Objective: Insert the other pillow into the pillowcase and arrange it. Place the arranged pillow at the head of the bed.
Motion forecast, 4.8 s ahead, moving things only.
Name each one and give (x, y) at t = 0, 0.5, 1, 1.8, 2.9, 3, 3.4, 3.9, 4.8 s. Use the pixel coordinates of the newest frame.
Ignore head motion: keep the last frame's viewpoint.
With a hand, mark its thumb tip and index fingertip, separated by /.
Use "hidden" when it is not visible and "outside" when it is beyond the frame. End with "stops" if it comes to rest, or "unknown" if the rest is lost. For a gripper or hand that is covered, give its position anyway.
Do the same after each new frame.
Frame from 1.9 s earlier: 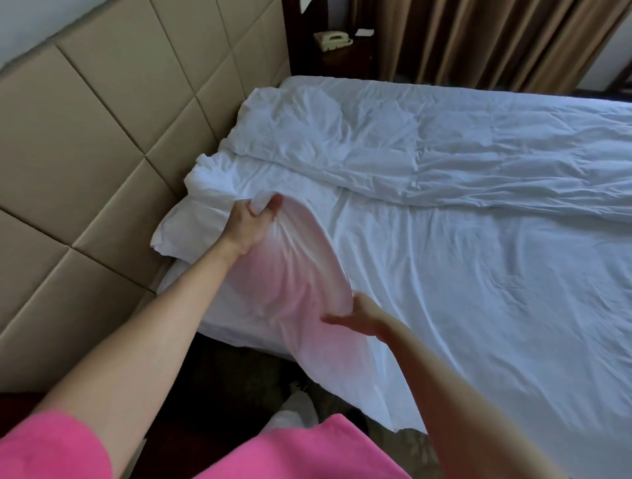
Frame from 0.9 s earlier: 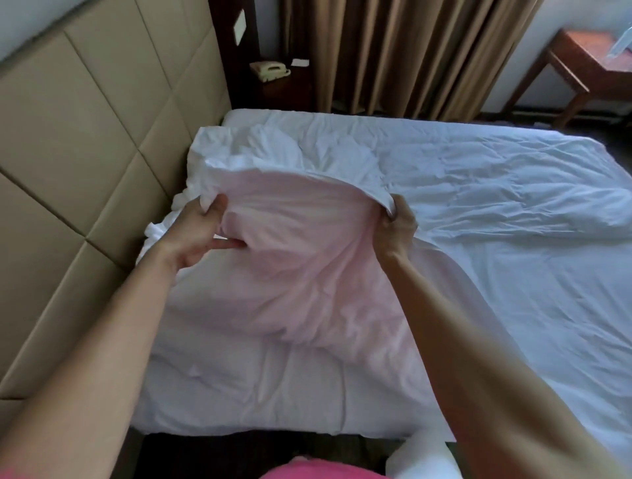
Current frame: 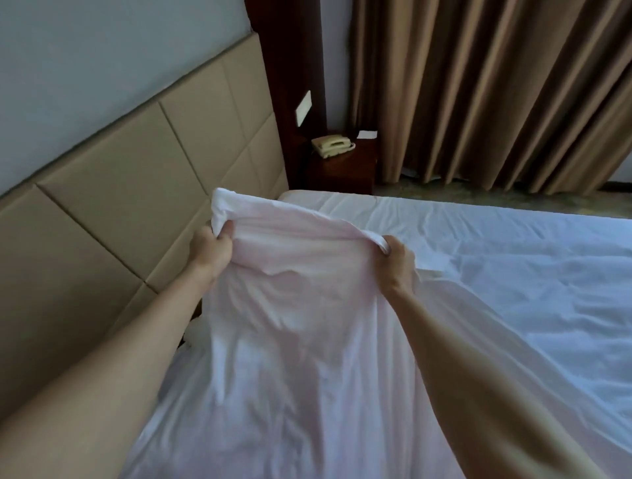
left hand: (228, 222)/(234, 228) (256, 262)/(257, 271) (166, 314)/(178, 308) (202, 184)/(207, 184) (240, 375)/(229, 368) (221, 402)/(215, 402) outside outside unknown
right hand: (386, 250)/(380, 256) (387, 299)/(391, 307) (409, 361)/(405, 348) (383, 189)/(375, 181) (367, 346)/(361, 348) (366, 367)/(363, 375) outside unknown

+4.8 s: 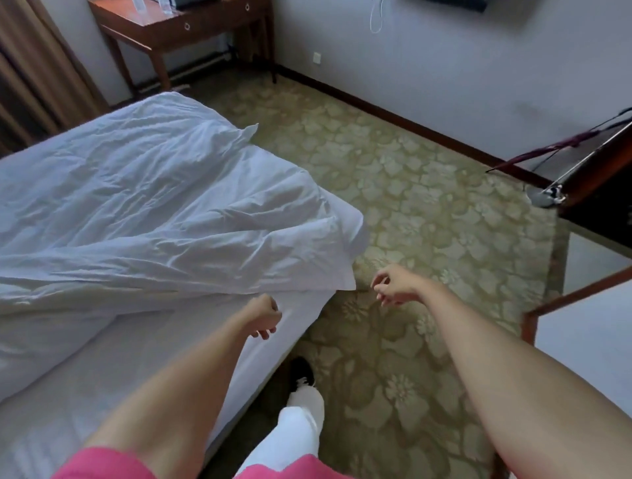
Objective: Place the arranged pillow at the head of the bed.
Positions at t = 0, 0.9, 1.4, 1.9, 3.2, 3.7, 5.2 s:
left hand: (273, 315)/(275, 322) (347, 197)/(350, 202) (352, 154)/(354, 160) (331, 120)/(333, 121) (346, 188)/(346, 183) (321, 221)/(346, 229) (244, 73)/(235, 84)
right hand: (379, 285)/(374, 291) (405, 158)/(402, 163) (393, 115)/(392, 120) (347, 86)/(349, 90) (301, 169)/(296, 180) (294, 193)/(283, 213) (240, 75)/(250, 84)

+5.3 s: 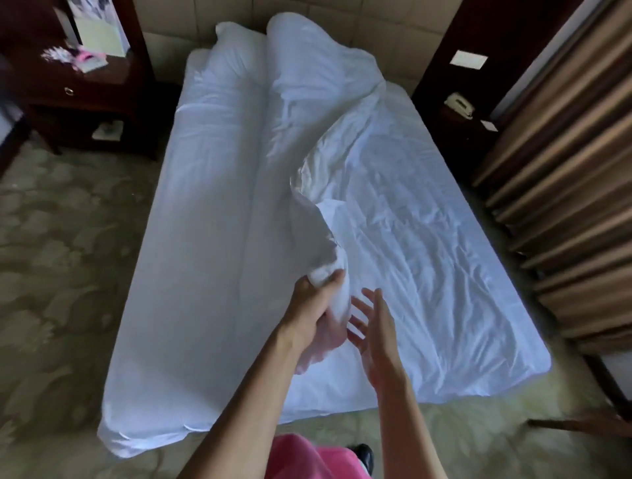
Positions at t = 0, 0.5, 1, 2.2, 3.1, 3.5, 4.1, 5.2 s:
left hand: (346, 266)/(349, 273) (466, 347)/(454, 347) outside outside/(621, 295) outside outside outside (518, 120)/(522, 121)
right hand: (373, 289)/(356, 289) (433, 318)/(423, 324) outside (580, 282)/(580, 287) outside outside outside (537, 113)/(539, 112)

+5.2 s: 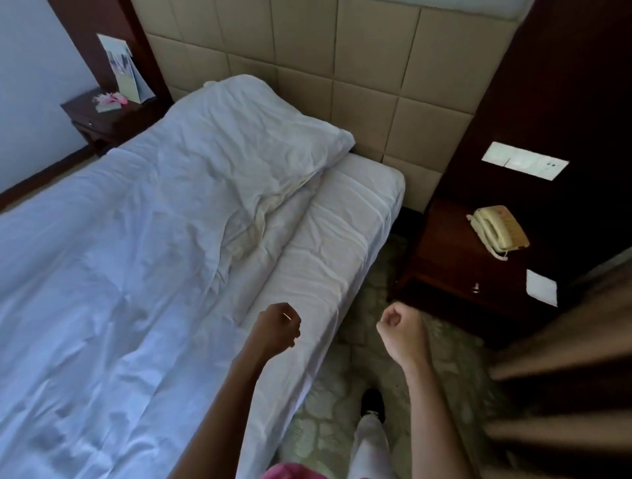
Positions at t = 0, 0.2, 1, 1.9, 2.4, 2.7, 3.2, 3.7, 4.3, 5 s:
left hand: (294, 319)/(297, 326) (325, 264)/(328, 271) (331, 148)/(334, 152) (328, 169)/(307, 153) (338, 153)/(333, 147) (335, 139)/(325, 140) (309, 125)/(281, 115) (295, 124)/(287, 135) (230, 187)/(225, 187) (186, 244)/(184, 251)
right hand: (381, 327)/(379, 326) (401, 255)/(398, 254) (366, 138)/(372, 140) (326, 130)/(332, 145) (345, 116)/(346, 121) (334, 135)/(336, 137) (316, 137)/(310, 133) (305, 111)/(303, 117) (206, 176)/(181, 163) (226, 222)/(221, 200)

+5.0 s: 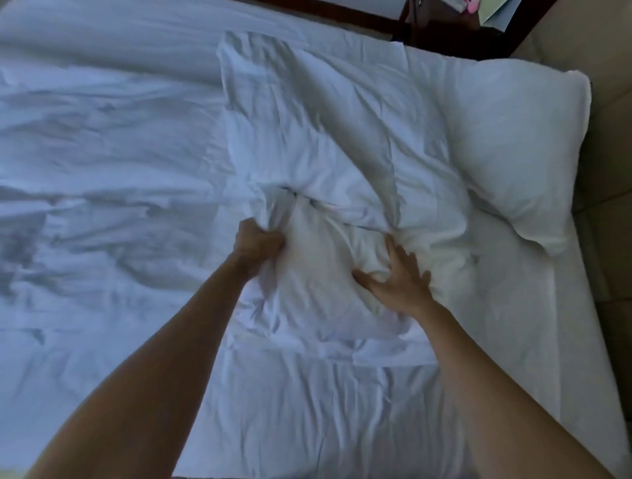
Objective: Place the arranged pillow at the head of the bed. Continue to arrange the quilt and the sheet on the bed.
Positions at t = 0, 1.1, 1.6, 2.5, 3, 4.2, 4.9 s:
left hand: (279, 242)/(276, 237) (300, 318)/(295, 254) (306, 250)/(300, 237) (339, 149)/(318, 95) (331, 166)/(318, 130) (246, 316)/(240, 294) outside
right hand: (352, 270)/(388, 233) (393, 323)/(404, 264) (390, 273)/(402, 250) (365, 152)/(391, 117) (354, 164)/(377, 133) (284, 290)/(284, 283) (43, 302)/(50, 319)

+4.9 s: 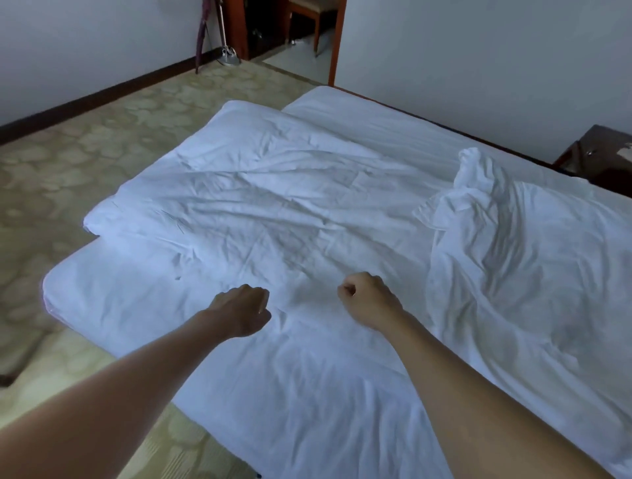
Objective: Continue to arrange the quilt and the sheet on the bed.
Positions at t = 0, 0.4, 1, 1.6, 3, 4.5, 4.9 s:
left hand: (263, 307)/(258, 308) (211, 241)/(196, 230) (164, 212)/(139, 240) (171, 174)/(165, 172) (379, 323)/(386, 325) (344, 271)/(371, 260) (360, 196)/(395, 160)
right hand: (343, 288)/(354, 302) (266, 240)/(275, 220) (229, 256)/(246, 225) (224, 256)/(232, 243) (420, 283)/(431, 303) (402, 291)/(416, 288) (406, 213)/(430, 173)

